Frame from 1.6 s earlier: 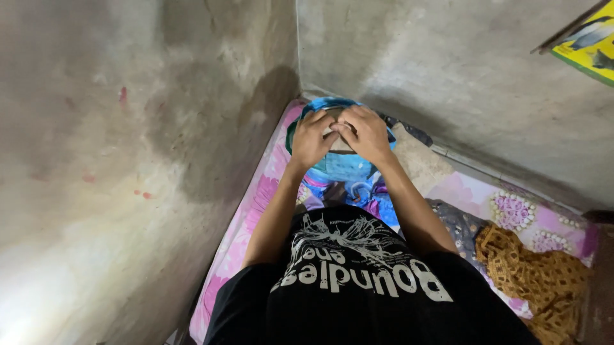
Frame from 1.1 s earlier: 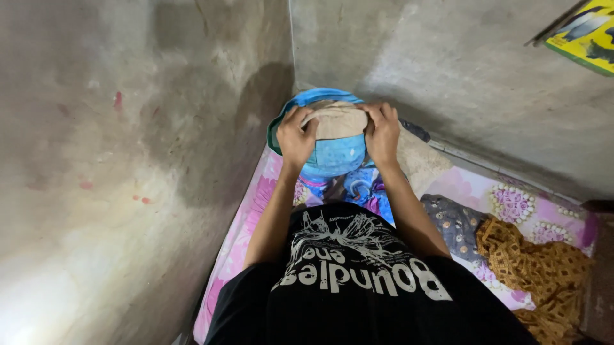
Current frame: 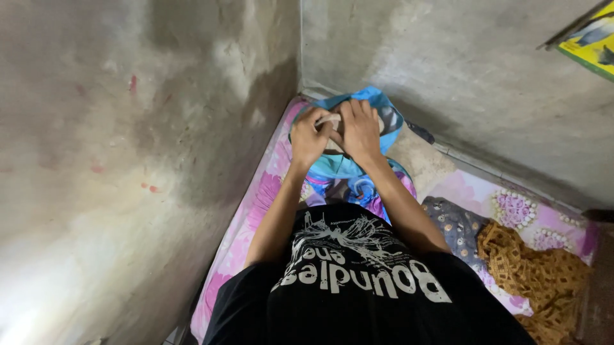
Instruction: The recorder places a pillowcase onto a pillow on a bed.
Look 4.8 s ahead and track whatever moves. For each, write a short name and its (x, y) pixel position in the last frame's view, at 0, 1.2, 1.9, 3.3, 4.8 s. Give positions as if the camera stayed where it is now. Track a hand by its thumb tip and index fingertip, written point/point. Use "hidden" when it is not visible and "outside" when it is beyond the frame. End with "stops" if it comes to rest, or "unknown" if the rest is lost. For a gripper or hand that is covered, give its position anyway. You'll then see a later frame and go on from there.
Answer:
beige bolster pillow: (340, 132) (348, 119) (359, 133) (342, 124) (366, 149)
blue and pink bolster pillowcase: (341, 165) (352, 163) (351, 177) (336, 168) (343, 182)
left hand: (328, 121)/(328, 117) (365, 158)/(358, 135) (344, 162)/(340, 160) (332, 121)/(327, 117) (331, 129)/(326, 130)
right hand: (325, 128)/(337, 108) (361, 105)/(380, 118) (374, 102)/(390, 114) (374, 128)/(369, 117) (335, 147)/(351, 119)

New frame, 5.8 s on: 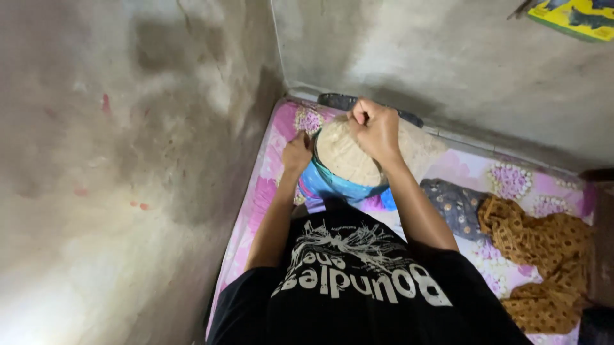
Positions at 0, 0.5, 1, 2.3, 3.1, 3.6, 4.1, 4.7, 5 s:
beige bolster pillow: (345, 151) (346, 144) (336, 129) (364, 89) (329, 95) (327, 103) (317, 95) (335, 120) (335, 123)
blue and pink bolster pillowcase: (331, 184) (330, 175) (326, 169) (364, 153) (336, 171) (323, 176) (333, 175) stops
left hand: (311, 136)/(307, 135) (329, 131)/(319, 117) (324, 123)/(313, 110) (382, 146)/(343, 105) (342, 99)/(316, 88) (332, 111)/(316, 105) (343, 113)/(332, 109) (292, 108)/(288, 105) (294, 114)/(299, 109)
right hand: (353, 114)/(363, 118) (327, 110)/(336, 103) (332, 135)/(346, 104) (377, 63)/(402, 80) (368, 117)/(372, 95) (359, 133)/(360, 124) (322, 123)/(349, 88) (346, 140)/(372, 123) (353, 141)/(379, 122)

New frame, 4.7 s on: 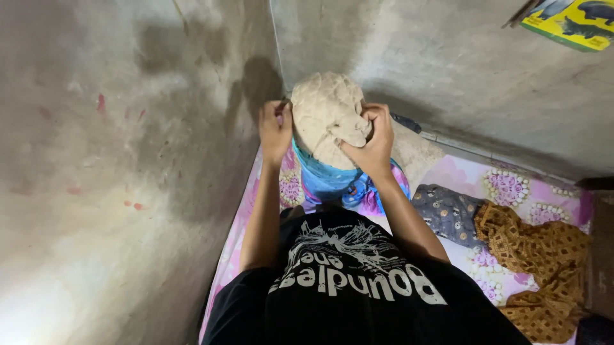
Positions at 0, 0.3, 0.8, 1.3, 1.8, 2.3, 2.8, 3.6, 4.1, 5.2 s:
beige bolster pillow: (328, 117) (329, 120) (333, 114) (372, 127) (366, 144) (373, 147) (394, 133) (374, 77) (362, 93) (378, 109)
blue and pink bolster pillowcase: (326, 177) (326, 176) (326, 174) (279, 159) (275, 166) (291, 161) (316, 185) (298, 137) (316, 167) (322, 181)
left hand: (288, 106)/(283, 103) (290, 114)/(295, 109) (294, 125)/(302, 124) (307, 125)/(315, 120) (310, 128)/(309, 128) (305, 131)/(301, 126) (347, 116)/(357, 120) (321, 109)/(317, 112) (310, 97)/(304, 100) (324, 105)/(330, 100)
right hand: (340, 137)/(365, 120) (346, 138)/(371, 119) (362, 127)/(371, 73) (326, 145)/(323, 112) (317, 145)/(323, 134) (353, 154)/(366, 140) (357, 154)/(352, 157) (358, 82)/(412, 40) (367, 88)/(387, 91) (405, 115)/(440, 114)

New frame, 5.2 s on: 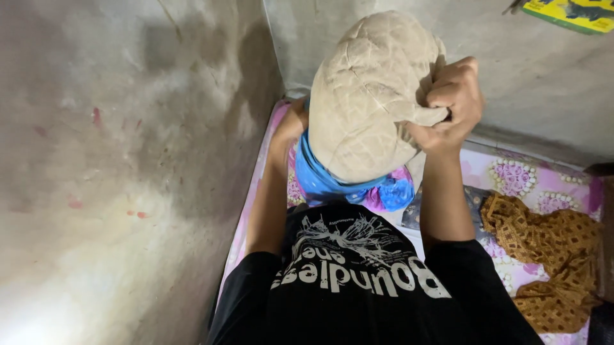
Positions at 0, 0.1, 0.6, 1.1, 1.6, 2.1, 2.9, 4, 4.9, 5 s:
beige bolster pillow: (366, 105) (368, 109) (397, 102) (396, 146) (395, 157) (446, 138) (397, 65) (314, 60) (332, 51) (335, 50)
blue and pink bolster pillowcase: (321, 180) (323, 183) (321, 173) (289, 160) (290, 153) (298, 151) (315, 170) (320, 164) (340, 161) (342, 160)
left hand: (317, 103)/(323, 98) (321, 112)/(323, 100) (328, 129)/(329, 130) (333, 136)/(329, 128) (294, 136)/(292, 131) (344, 141)/(333, 111) (324, 102)/(319, 100) (256, 92)/(268, 84) (362, 75)/(301, 51) (353, 69)/(313, 54)
right hand: (394, 109)/(431, 105) (406, 119)/(432, 104) (340, 139)/(341, 99) (346, 144)/(360, 133) (368, 162)/(380, 157) (394, 119)/(416, 126) (383, 122)/(398, 121) (335, 152)/(363, 124) (346, 115)/(349, 116) (341, 117)/(348, 118)

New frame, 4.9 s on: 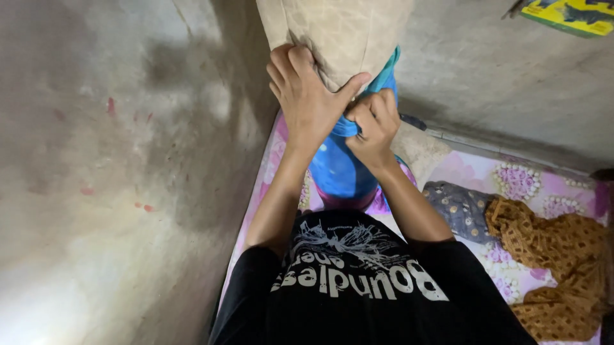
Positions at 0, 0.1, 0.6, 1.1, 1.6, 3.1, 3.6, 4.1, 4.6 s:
beige bolster pillow: (336, 53) (339, 52) (338, 53) (332, 57) (329, 70) (346, 57) (353, 59) (354, 51) (365, 45)
blue and pink bolster pillowcase: (343, 161) (345, 160) (346, 145) (332, 161) (333, 166) (343, 153) (334, 163) (340, 156) (334, 140)
left hand: (366, 76)/(306, 53) (357, 70)/(317, 55) (335, 65)/(320, 78) (298, 63)/(290, 89) (287, 62)/(280, 87) (321, 46)/(304, 60) (333, 72)/(318, 61) (353, 44)/(332, 50) (339, 81)/(316, 46)
right hand: (349, 116)/(353, 116) (345, 117)/(351, 118) (362, 109)/(380, 77) (363, 122)/(368, 124) (357, 102)/(351, 95) (348, 109)/(364, 83) (340, 153)/(360, 127) (345, 121)/(346, 112) (376, 88)/(385, 92)

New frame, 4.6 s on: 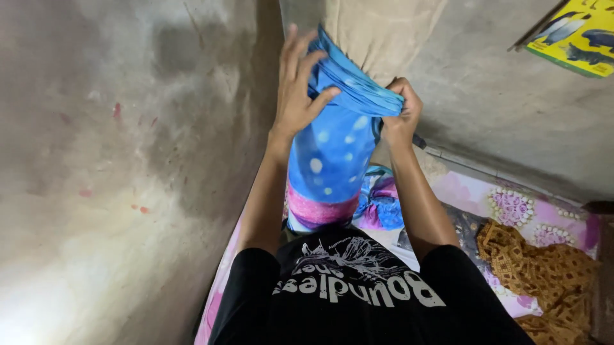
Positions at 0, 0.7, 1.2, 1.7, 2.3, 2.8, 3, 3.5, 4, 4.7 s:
beige bolster pillow: (369, 53) (343, 86) (329, 108) (319, 113) (325, 135) (333, 156) (335, 176) (336, 183) (335, 188) (334, 188)
blue and pink bolster pillowcase: (331, 144) (316, 166) (305, 181) (300, 189) (301, 207) (325, 224) (333, 241) (339, 247) (343, 258) (340, 259)
left hand: (340, 85)/(320, 48) (322, 97)/(317, 92) (316, 133)/(313, 132) (310, 143)/(305, 146) (309, 159)/(308, 150) (327, 172)/(324, 173) (329, 188)/(327, 186) (323, 193)/(321, 196) (317, 194)/(315, 197) (310, 194)/(314, 202)
right hand: (377, 96)/(386, 101) (345, 123)/(354, 121) (348, 147)/(349, 138) (311, 166)/(327, 142) (316, 185)/(319, 167) (342, 192)/(344, 178) (346, 202)/(348, 191) (347, 205)/(354, 198) (347, 208)/(355, 202) (361, 196)/(358, 208)

